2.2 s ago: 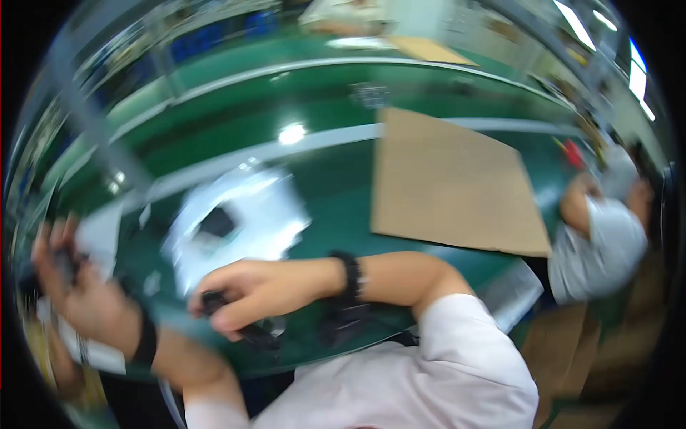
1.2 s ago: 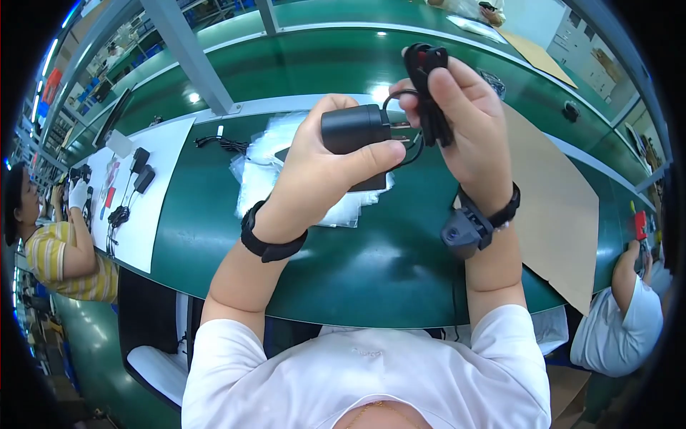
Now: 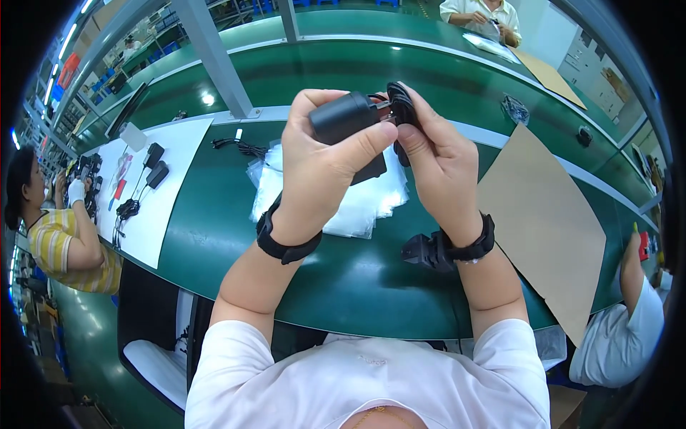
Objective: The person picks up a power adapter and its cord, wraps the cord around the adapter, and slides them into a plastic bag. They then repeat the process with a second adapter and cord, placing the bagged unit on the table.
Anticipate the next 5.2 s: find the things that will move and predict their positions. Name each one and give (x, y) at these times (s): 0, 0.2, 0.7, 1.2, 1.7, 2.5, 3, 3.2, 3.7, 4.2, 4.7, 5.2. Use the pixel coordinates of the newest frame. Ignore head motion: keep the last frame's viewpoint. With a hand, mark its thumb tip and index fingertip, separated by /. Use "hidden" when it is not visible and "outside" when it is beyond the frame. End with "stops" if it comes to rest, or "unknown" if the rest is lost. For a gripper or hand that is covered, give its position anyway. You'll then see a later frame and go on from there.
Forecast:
black power adapter with cord: (348, 118) (351, 119) (352, 121) (348, 121) (274, 118) (345, 126) (333, 122) (324, 129) (333, 130) (333, 116) (313, 142) (327, 150)
left hand: (398, 132)/(353, 100) (397, 137)/(354, 101) (403, 133)/(354, 102) (398, 135)/(342, 97) (345, 125)/(270, 87) (386, 135)/(345, 101) (370, 131)/(327, 101) (369, 138)/(320, 102) (339, 137)/(323, 104) (329, 119)/(323, 90) (299, 121)/(302, 98) (346, 130)/(340, 126)
right hand: (404, 126)/(403, 87) (403, 126)/(402, 86) (402, 127)/(400, 90) (394, 144)/(387, 97) (410, 124)/(390, 120) (394, 166)/(376, 158) (398, 125)/(388, 113) (386, 131)/(374, 117) (354, 140)/(343, 117) (342, 151)/(357, 112) (337, 153)/(339, 137) (342, 164)/(351, 127)

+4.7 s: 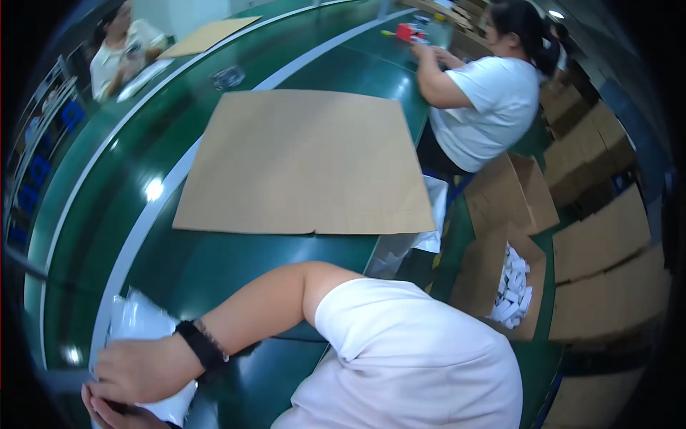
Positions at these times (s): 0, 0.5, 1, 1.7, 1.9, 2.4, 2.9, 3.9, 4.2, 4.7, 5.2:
black power adapter with cord: (118, 405) (124, 403) (94, 295) (177, 259) (178, 255) (179, 259) (148, 320) (155, 370) (163, 349) (102, 335) (106, 343)
clear plastic bag: hidden hidden hidden (161, 348) (161, 349) (172, 367) (168, 371) (166, 388) (158, 369) (89, 341) (111, 331)
left hand: (103, 398)/(87, 387) (109, 386)/(106, 387) (122, 373)/(111, 373) (159, 348)/(159, 354) (159, 364)/(162, 367) (167, 373)/(171, 379) (161, 371)/(162, 389) (129, 371)/(135, 374) (144, 356)/(146, 362) (136, 335)/(132, 338) (72, 354)/(73, 329)
right hand: (125, 402)/(114, 391) (137, 388)/(107, 382) (103, 314)/(91, 268) (176, 258)/(184, 255) (178, 256)/(186, 251) (178, 260)/(186, 254) (147, 313)/(148, 311) (178, 369)/(144, 363) (162, 357)/(152, 350) (116, 340)/(104, 323) (110, 347)/(110, 336)

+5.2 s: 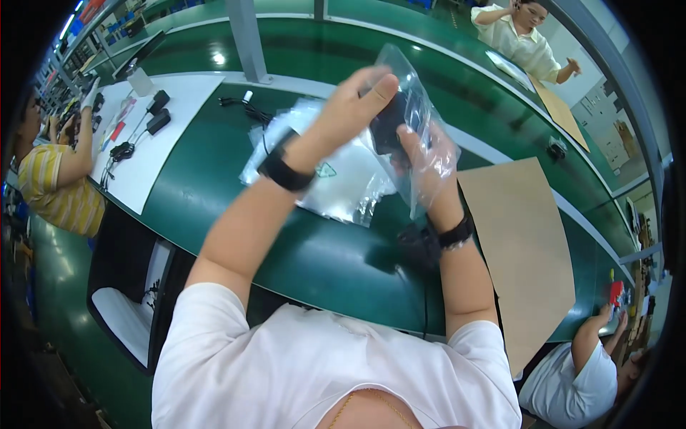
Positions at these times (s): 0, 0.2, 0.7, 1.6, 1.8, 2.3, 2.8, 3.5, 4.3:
black power adapter with cord: (394, 120) (399, 107) (358, 131) (310, 133) (313, 134) (353, 138) (357, 155) (357, 155) (434, 70)
clear plastic bag: (413, 129) (406, 127) (383, 148) (352, 120) (354, 115) (391, 117) (373, 123) (362, 145) (433, 70)
left hand: (385, 75)/(378, 70) (389, 108)/(394, 113) (374, 143)/(379, 127) (321, 132)/(320, 118) (321, 131)/(320, 117) (361, 150)/(347, 111) (348, 144)/(347, 142) (329, 119)/(340, 121) (285, 117)/(283, 108)
right hand: (396, 126)/(397, 124) (398, 126)/(407, 112) (368, 150)/(378, 123) (393, 143)/(411, 100) (443, 122)/(443, 90) (392, 128)/(376, 128) (382, 129)/(362, 137) (379, 141)/(367, 138) (436, 73)/(433, 66)

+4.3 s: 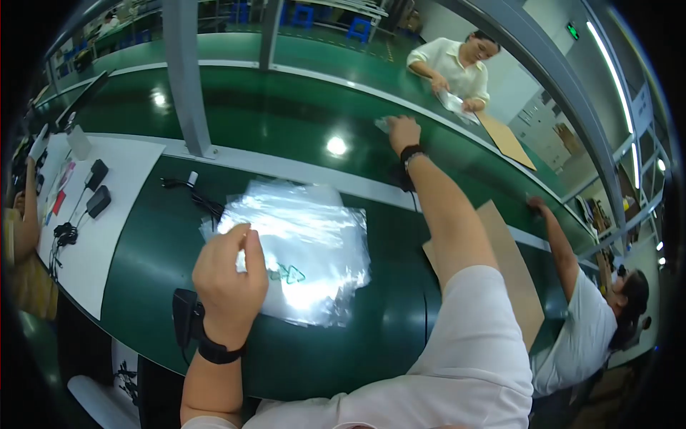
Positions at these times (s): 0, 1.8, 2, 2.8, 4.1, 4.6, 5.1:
black power adapter with cord: (386, 125) (455, 176) stops
clear plastic bag: (386, 125) (455, 176) stops
brown cardboard sheet: (506, 263) (466, 306) (468, 280) (500, 287) stops
right hand: (389, 130)/(386, 122) (552, 323)/(552, 325) (542, 310)/(543, 307) (513, 314)/(517, 294) (556, 417)/(596, 384) (517, 380)/(549, 356) (530, 294)/(563, 255)

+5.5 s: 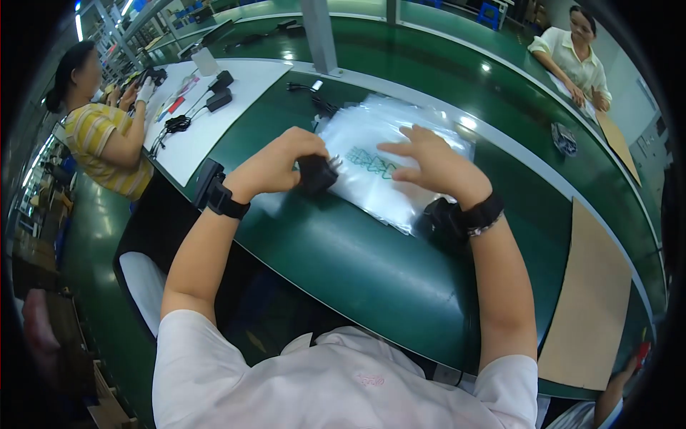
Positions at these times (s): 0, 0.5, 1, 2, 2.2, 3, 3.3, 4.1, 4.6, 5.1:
black power adapter with cord: (316, 173) (362, 91) (221, 9) (362, 32) (342, 22) (405, 67) (402, 67) (398, 67) (392, 62) (320, 29)
left hand: (299, 171)/(325, 154) (356, 112)/(354, 81) (242, 2)/outside (338, 23)/(383, 27) (317, 13)/(355, 18) (423, 71)/(416, 58) (421, 75)/(415, 60) (422, 78)/(414, 60) (413, 73)/(402, 53) (361, 39)/(347, 17)
right hand: (401, 171)/(388, 144) (408, 154)/(401, 136) (409, 156)/(403, 145) (395, 161)/(392, 137) (442, 88)/(435, 90) (448, 57)/(425, 55) (461, 51)/(423, 48) (453, 50)/(425, 50) (419, 59)/(409, 56) (419, 52)/(414, 67)

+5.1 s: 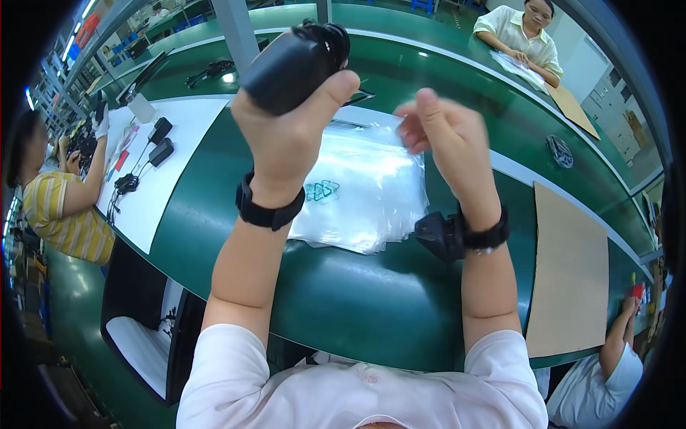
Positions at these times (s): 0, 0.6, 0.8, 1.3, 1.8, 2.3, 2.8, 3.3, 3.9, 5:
black power adapter with cord: (295, 69) (343, 93) (350, 87) (529, 91) (534, 104) (540, 110) (476, 89) (394, 153) (424, 131) (455, 136)
clear plastic bag: hidden hidden hidden (354, 182) (330, 189) (320, 217) (346, 214) (368, 217) (486, 205) (486, 205)
clear plastic bag: hidden hidden hidden hidden hidden hidden hidden hidden (376, 193) (380, 157)
left hand: (353, 80)/(329, 48) (381, 112)/(373, 88) (380, 103)/(377, 83) (364, 198)/(338, 180) (309, 168)/(312, 170) (317, 192)/(300, 201) (351, 165)/(346, 191) (361, 165)/(322, 183) (383, 165)/(366, 176) (368, 132)/(342, 145)
right hand: (419, 89)/(402, 99) (381, 107)/(362, 95) (358, 123)/(371, 93) (555, 71)/(523, 75) (560, 79)/(534, 67) (563, 80)/(537, 61) (498, 72)/(473, 69) (415, 148)/(390, 152) (444, 130)/(421, 128) (470, 136)/(450, 135)

